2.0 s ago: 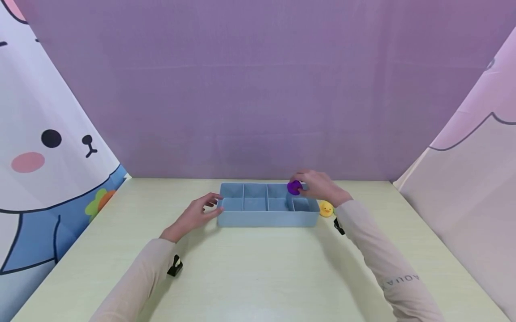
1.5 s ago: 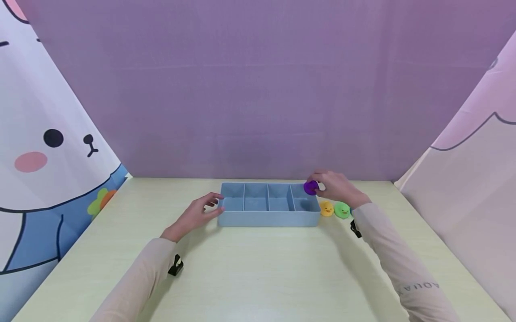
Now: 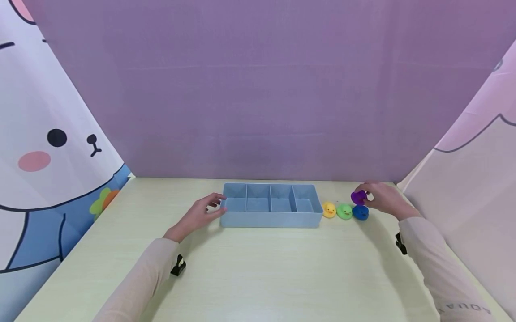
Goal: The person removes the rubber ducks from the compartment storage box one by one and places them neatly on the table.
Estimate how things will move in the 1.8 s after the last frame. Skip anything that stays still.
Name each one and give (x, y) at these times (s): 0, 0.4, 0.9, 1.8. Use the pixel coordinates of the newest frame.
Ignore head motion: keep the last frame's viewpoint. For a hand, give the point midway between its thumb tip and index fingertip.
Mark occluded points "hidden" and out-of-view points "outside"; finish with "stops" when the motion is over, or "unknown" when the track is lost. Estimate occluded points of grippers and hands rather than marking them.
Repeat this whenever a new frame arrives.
purple rubber duck: (359, 198) (369, 200) (375, 206) hidden
right hand: (360, 199) (369, 201) (375, 208) unknown

